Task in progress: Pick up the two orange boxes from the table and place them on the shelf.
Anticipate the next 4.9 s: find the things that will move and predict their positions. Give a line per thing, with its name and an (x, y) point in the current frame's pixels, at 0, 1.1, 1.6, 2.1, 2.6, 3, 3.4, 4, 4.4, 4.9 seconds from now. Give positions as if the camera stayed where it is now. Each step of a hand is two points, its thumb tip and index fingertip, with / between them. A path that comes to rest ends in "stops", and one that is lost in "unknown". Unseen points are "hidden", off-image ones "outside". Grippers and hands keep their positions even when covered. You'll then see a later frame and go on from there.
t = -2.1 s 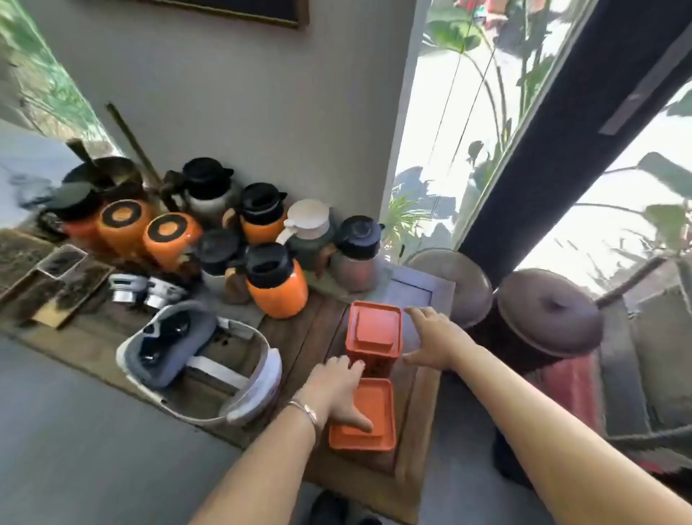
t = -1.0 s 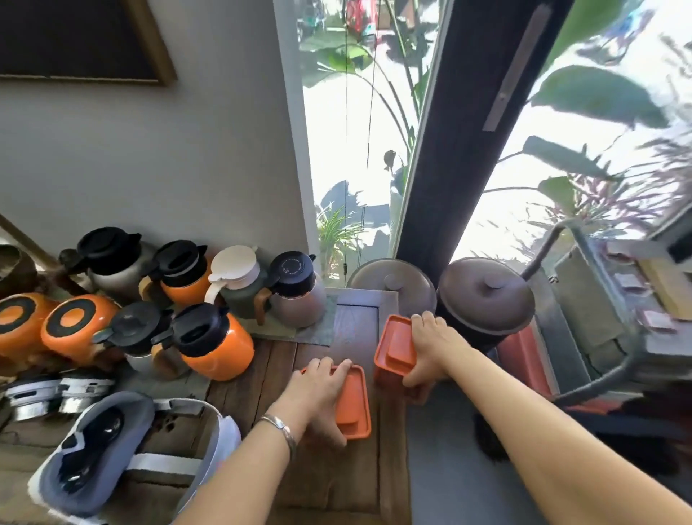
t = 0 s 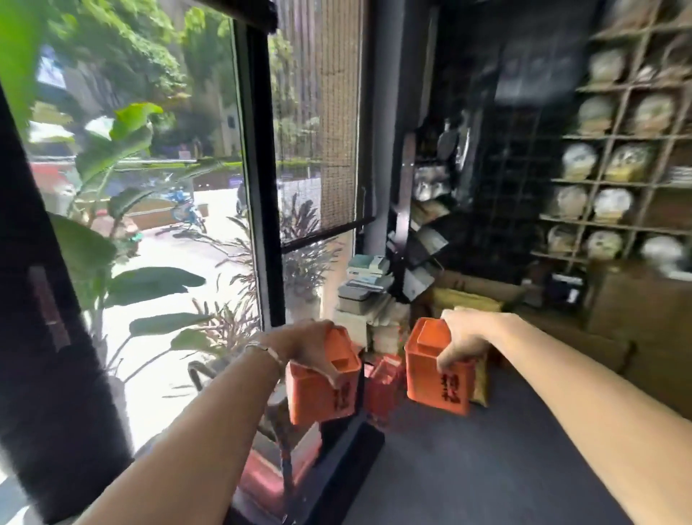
orange square tin box: (324, 381) (588, 263) (630, 238) (686, 218) outside outside outside outside outside outside
orange square tin box: (439, 368) outside outside outside outside outside outside outside outside outside
left hand: (341, 387)/(340, 337) (609, 263)/(600, 248) (650, 236)/(643, 229) outside outside outside outside outside outside outside
right hand: (432, 374)/(444, 336) (691, 269)/outside outside outside outside outside outside outside outside outside

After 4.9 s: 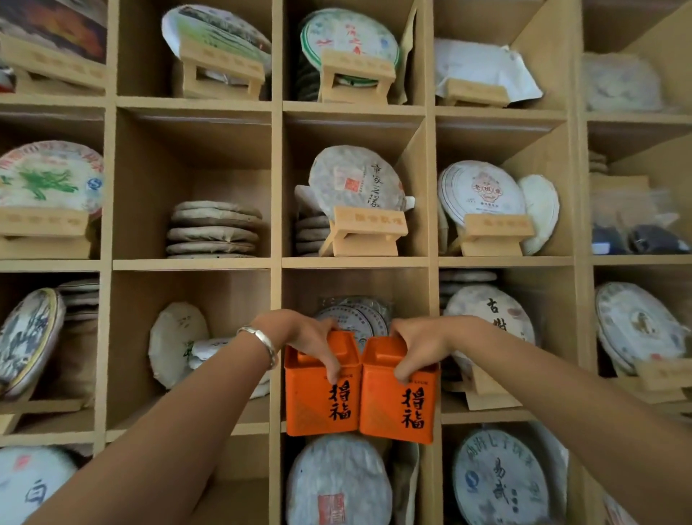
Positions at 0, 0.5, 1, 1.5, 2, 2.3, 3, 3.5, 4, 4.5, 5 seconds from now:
orange square tin box: (399, 392) (392, 384) (392, 380) stops
left hand: (336, 389)/(344, 336) (333, 374)/(345, 337) (343, 370)/(359, 333) (339, 377)/(345, 347) (338, 369)/(345, 349) (338, 370)/(345, 349) (322, 399)/(316, 349) (322, 391)/(319, 348) stops
right hand: (398, 382)/(389, 348) (390, 372)/(379, 349) (382, 374)/(376, 346) (384, 370)/(373, 339) (390, 368)/(375, 343) (389, 369)/(374, 343) (392, 401)/(393, 351) (390, 393)/(391, 344) (391, 390)/(391, 347) (392, 379)/(391, 345) (393, 377)/(391, 346)

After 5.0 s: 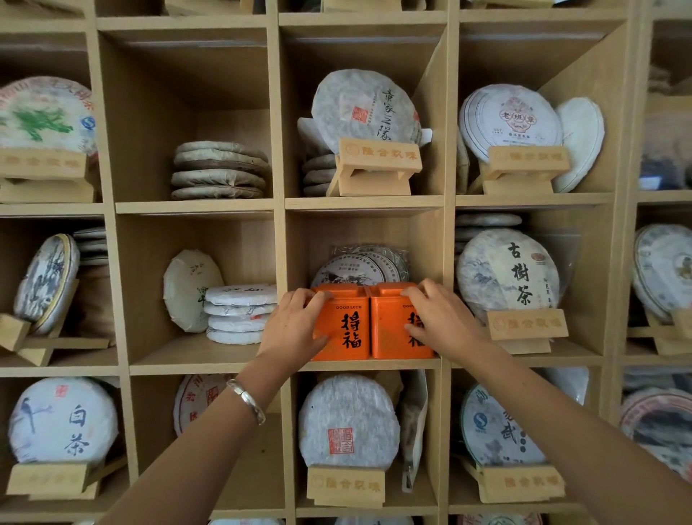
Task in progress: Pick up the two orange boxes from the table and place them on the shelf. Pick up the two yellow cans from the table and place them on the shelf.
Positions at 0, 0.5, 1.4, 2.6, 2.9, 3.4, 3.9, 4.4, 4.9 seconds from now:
left hand: (333, 333)/(328, 293) (347, 327)/(344, 294) outside unknown

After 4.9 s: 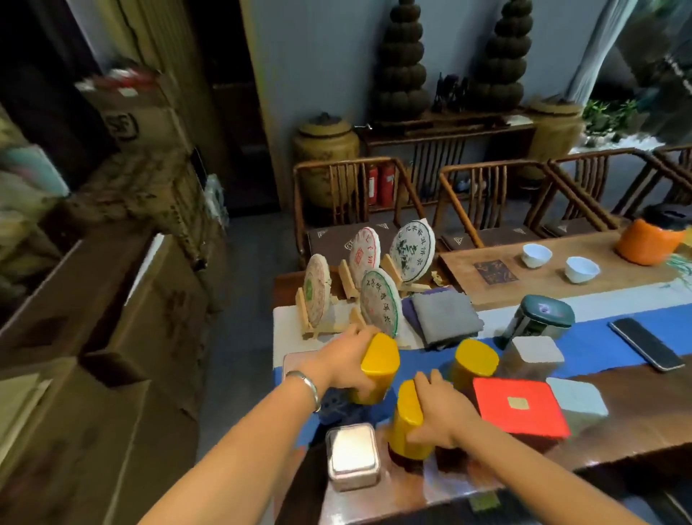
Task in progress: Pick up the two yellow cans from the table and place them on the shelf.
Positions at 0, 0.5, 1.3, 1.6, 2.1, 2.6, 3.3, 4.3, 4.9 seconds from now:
yellow tea can: (376, 368) (233, 397) hidden hidden hidden hidden hidden hidden hidden
yellow tea can: (411, 422) (317, 377) hidden hidden hidden hidden hidden hidden hidden
left hand: (376, 388)/(380, 331) (241, 399)/(223, 327) unknown
right hand: (408, 433)/(417, 386) (303, 393)/(304, 317) unknown

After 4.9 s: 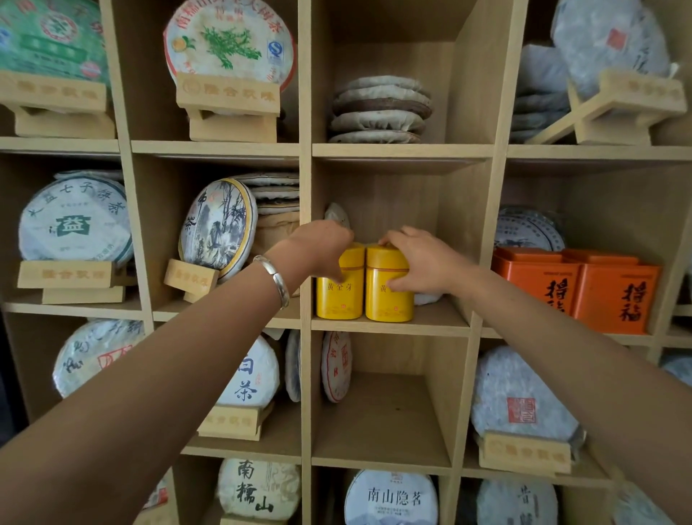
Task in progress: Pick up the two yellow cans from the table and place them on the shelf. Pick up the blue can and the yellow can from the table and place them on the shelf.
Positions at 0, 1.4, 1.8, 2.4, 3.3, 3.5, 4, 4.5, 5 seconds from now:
left hand: (345, 279)/(345, 245) (341, 280)/(348, 241) (343, 280)/(351, 237) (381, 256)/(386, 227) outside unknown
right hand: (385, 285)/(379, 245) (386, 288)/(380, 246) (386, 287)/(381, 245) (406, 267)/(404, 227) unknown

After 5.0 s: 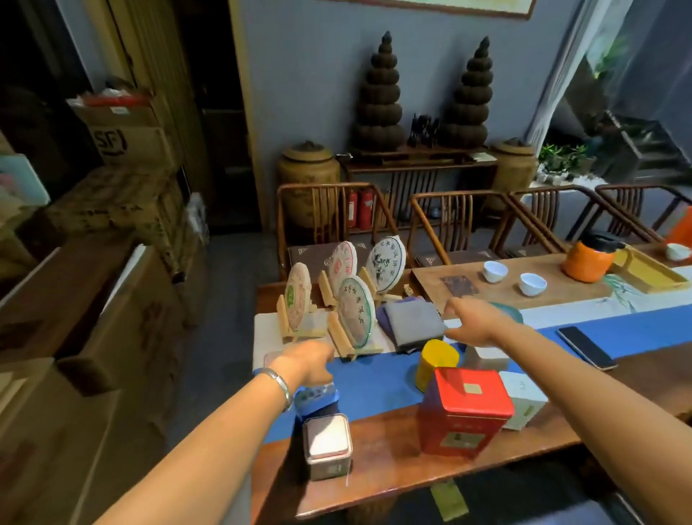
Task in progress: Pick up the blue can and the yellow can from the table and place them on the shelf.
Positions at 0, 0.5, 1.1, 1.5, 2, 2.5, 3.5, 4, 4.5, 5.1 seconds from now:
yellow tea can: (436, 364) (436, 364) (432, 365) (433, 353) (417, 291) (179, 361) hidden hidden hidden hidden
blue square tea can: (317, 401) (317, 401) (329, 399) (331, 394) (302, 360) (2, 524) hidden hidden hidden hidden
left hand: (328, 373)/(329, 357) (340, 400)/(325, 376) (335, 407)/(326, 375) (340, 396)/(326, 369) (325, 351)/(308, 324) (31, 493)/outside unknown
right hand: (443, 330)/(447, 311) (427, 351)/(440, 328) (426, 371)/(437, 345) (431, 358)/(440, 331) (410, 288)/(406, 262) (163, 370)/(129, 320) unknown

